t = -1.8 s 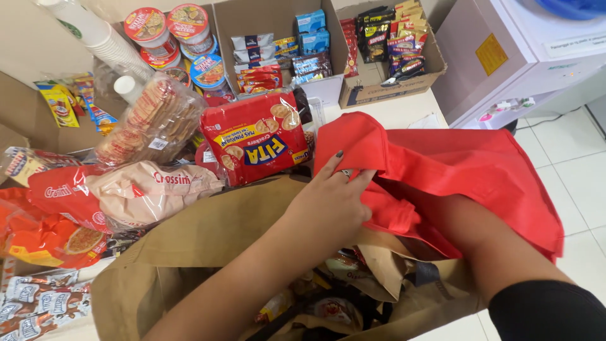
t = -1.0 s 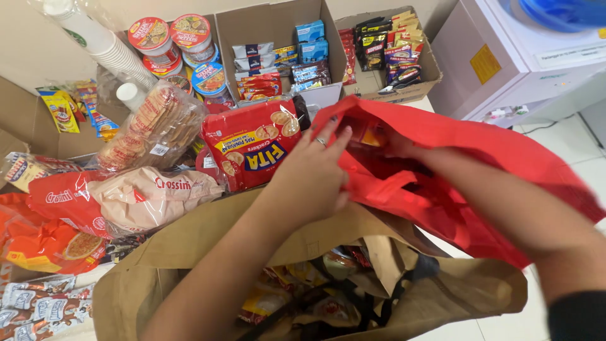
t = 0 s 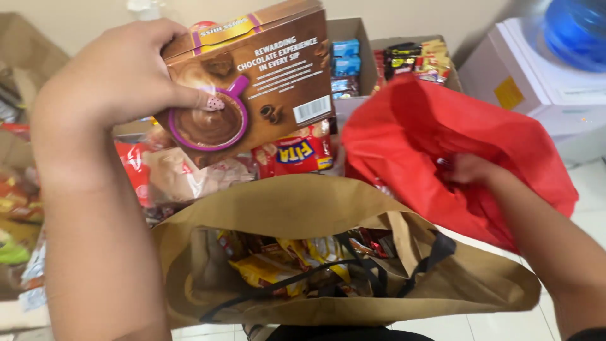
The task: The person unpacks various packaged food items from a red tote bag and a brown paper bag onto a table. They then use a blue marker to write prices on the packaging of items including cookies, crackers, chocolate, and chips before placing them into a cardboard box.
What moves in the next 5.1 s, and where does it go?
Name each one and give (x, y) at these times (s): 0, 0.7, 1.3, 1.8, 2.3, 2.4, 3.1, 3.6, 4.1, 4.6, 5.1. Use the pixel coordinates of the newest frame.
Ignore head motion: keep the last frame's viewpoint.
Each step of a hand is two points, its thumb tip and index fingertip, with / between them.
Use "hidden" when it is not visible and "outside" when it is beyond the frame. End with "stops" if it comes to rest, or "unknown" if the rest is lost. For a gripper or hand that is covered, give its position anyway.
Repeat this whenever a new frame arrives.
red tote bag: (450, 152) (454, 162) (492, 193) (556, 225) (571, 291) outside outside outside outside stops
brown Swiss Miss box: (248, 83) (254, 69) (223, 94) (319, 81) stops
purple Choco Mucho cookie pack: hidden hidden (447, 166) outside outside outside outside outside outside outside outside
blue marker: (442, 163) (464, 157) (493, 150) hidden hidden hidden hidden outside outside outside outside
left hand: (206, 105)/(188, 49) (231, 110)/(208, 79) (239, 143)/(206, 105) (463, 180)/(475, 131) outside outside outside outside outside outside outside/(363, 293)
right hand: (440, 179)/(444, 168) (423, 196)/(419, 181) (480, 183)/(473, 147) outside outside outside outside outside outside outside outside

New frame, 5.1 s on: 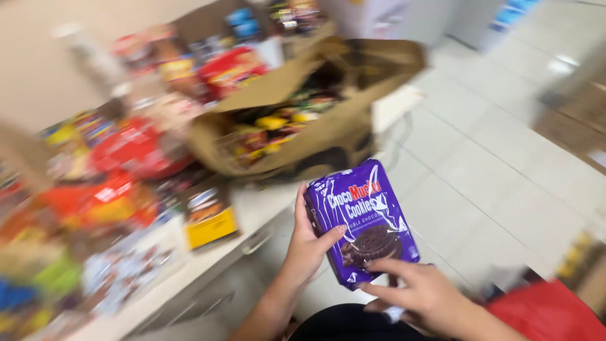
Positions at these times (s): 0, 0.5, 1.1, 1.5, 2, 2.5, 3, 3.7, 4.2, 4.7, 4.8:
purple Choco Mucho cookie pack: (362, 224) (209, 241) (207, 243) (197, 257) (193, 265) (193, 265) (193, 265) hidden hidden hidden hidden
blue marker: (395, 309) (240, 225) (189, 238) (103, 243) (51, 318) (111, 163) (50, 106) (27, 156) (112, 223) (101, 207) (104, 207)
red and beige Crossini bag: (156, 137) (156, 137) (156, 137) (156, 137) (156, 137) (143, 179) (79, 161) (181, 210) (202, 247) (207, 247) (209, 244)
left hand: (342, 225)/(307, 182) (170, 281)/(117, 273) (168, 267)/(137, 261) (116, 302)/(137, 301) (48, 329)/(59, 320) (46, 221)/(44, 234) outside (53, 277)/(76, 246) (112, 285)/(112, 265) (83, 257)/(81, 254) (83, 256)/(81, 256)
right hand: (378, 309)/(365, 289) (224, 230)/(209, 226) (165, 229)/(165, 233) (87, 208)/(99, 236) (62, 307)/(35, 304) (128, 167)/(121, 138) (63, 100)/(55, 91) (10, 140)/outside (90, 217)/(91, 227) (77, 233)/(81, 225) (82, 235)/(84, 229)

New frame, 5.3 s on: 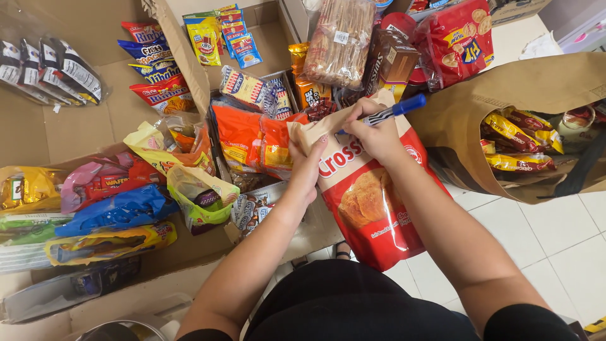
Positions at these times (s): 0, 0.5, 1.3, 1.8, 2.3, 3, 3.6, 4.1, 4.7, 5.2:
blue marker: (383, 116) (383, 114) (398, 107) (399, 105) (396, 107) (411, 98) (416, 99) (427, 100) (428, 81) (589, 62)
red and beige Crossini bag: (367, 185) (366, 185) (367, 185) (366, 184) (366, 184) (368, 185) (368, 184) (369, 185) (383, 183) (409, 189)
left hand: (323, 139)/(296, 133) (323, 139)/(297, 135) (324, 138)/(296, 134) (324, 139)/(296, 134) (324, 138)/(296, 133) (325, 138)/(295, 135) (324, 139)/(295, 136) (324, 138)/(294, 136) (331, 137)/(312, 124) (311, 143)/(316, 147)
right hand: (347, 127)/(352, 126) (349, 125)/(353, 124) (360, 116)/(363, 116) (360, 118)/(363, 121) (365, 115)/(366, 118) (378, 109)/(380, 111) (385, 109)/(388, 110) (395, 106)/(396, 109) (403, 77)/(410, 75) (487, 67)/(522, 41)

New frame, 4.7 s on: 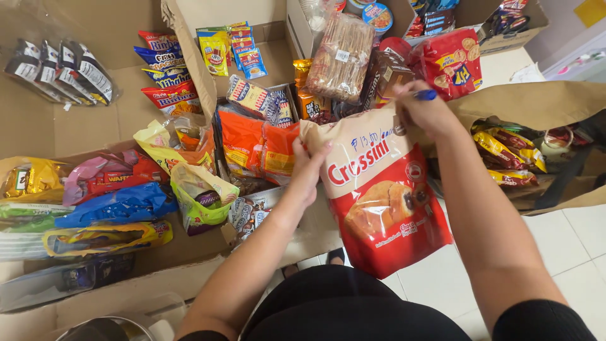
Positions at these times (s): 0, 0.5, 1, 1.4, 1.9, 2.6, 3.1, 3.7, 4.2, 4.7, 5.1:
blue marker: (420, 96) (558, 79) (493, 31) outside (416, 31) (410, 34) (415, 30) (375, 162) (404, 188) (443, 175) (415, 171)
red and beige Crossini bag: (377, 188) (397, 180) (268, 91) (316, 147) (332, 163) (332, 144) (333, 125) (323, 155) (322, 173) (333, 159) (330, 159)
left hand: (329, 144)/(311, 132) (310, 144)/(314, 148) outside/(16, 94) (184, 228)/(206, 202) (309, 184)/(316, 141) (327, 161)/(321, 132) (310, 122)/(303, 115) (319, 121)/(309, 113) (304, 161)/(314, 155) (272, 126)/(268, 119) (319, 169)/(319, 158)
right hand: (397, 91)/(403, 90) (470, 82)/(500, 60) outside outside (356, 45)/(382, 5) (355, 40)/(378, 3) (363, 18)/outside (333, 141)/(364, 128) (362, 162)/(394, 151) (401, 150)/(442, 145) (373, 151)/(413, 140)

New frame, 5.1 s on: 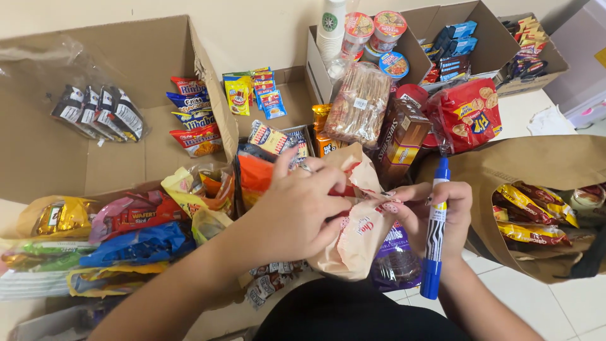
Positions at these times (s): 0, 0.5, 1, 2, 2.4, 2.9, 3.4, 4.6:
blue marker: (437, 227) (455, 231) (456, 222) (294, 81) (201, 74) (100, 85) (60, 80) (55, 281)
red and beige Crossini bag: (350, 213) (354, 218) (359, 220) (221, 217) (42, 213) outside outside outside
dark blue and silver cookie pack: (62, 320) (62, 320) (62, 320) (62, 320) (62, 320) (26, 338) (165, 287) (166, 304)
left hand: (341, 227)/(341, 215) (337, 237)/(336, 230) (342, 240)/(341, 236) (258, 258)/(187, 238) (69, 292)/outside (98, 326)/(79, 328) (218, 274)/(218, 275) (73, 323)/(28, 334)
right hand: (393, 204)/(433, 196) (409, 208)/(449, 199) (412, 201)/(450, 191) (236, 117)/(254, 62) (98, 88)/(85, 43) (30, 114)/(33, 54) outside (4, 298)/(28, 254)

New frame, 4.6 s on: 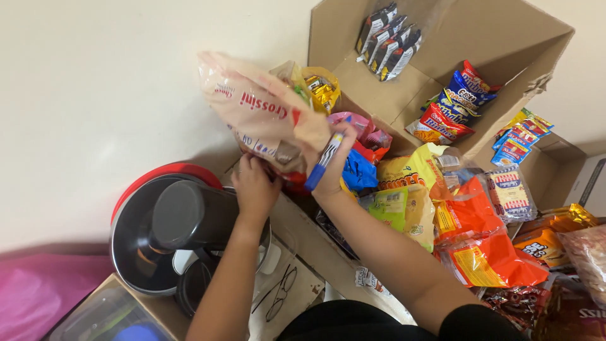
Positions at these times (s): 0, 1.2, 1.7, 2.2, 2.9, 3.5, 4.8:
blue marker: (325, 159) outside outside outside outside outside outside
red and beige Crossini bag: (265, 114) (305, 193) stops
left hand: (280, 179)/(263, 161) outside outside/(477, 324) outside outside outside outside
right hand: (301, 141)/(332, 130) outside outside outside outside outside outside

